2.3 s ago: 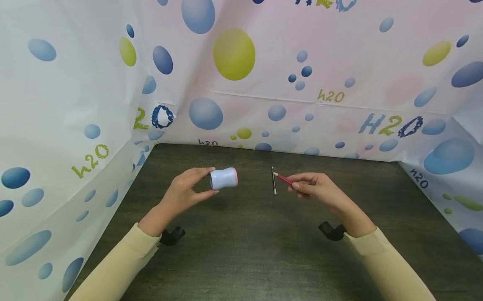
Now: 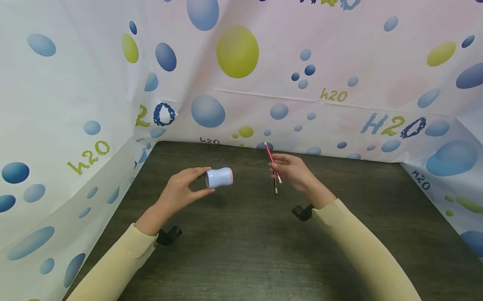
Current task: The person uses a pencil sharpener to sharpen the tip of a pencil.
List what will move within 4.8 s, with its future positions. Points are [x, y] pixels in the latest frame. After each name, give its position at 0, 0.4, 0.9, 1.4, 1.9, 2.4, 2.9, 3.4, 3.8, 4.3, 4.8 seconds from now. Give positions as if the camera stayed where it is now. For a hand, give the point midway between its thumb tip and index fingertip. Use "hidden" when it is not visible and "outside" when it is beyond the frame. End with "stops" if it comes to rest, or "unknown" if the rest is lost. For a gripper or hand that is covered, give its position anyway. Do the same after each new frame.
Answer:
red pencil: [273, 163] [265, 164] [260, 165] [255, 171] [253, 175] [252, 175] [250, 175] [246, 177] [247, 176] [251, 175] [252, 175]
right hand: [271, 160] [263, 160] [259, 165] [255, 173] [252, 176] [253, 179] [251, 183] [251, 193] stops

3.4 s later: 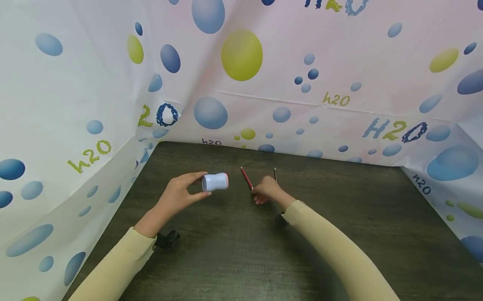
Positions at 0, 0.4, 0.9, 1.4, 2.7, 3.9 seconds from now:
blue and pink pencil sharpener: [216, 182] [216, 182] [215, 182] [216, 183] [210, 162] [219, 161]
left hand: [206, 186] [206, 186] [206, 186] [206, 187] [206, 166] [216, 166]

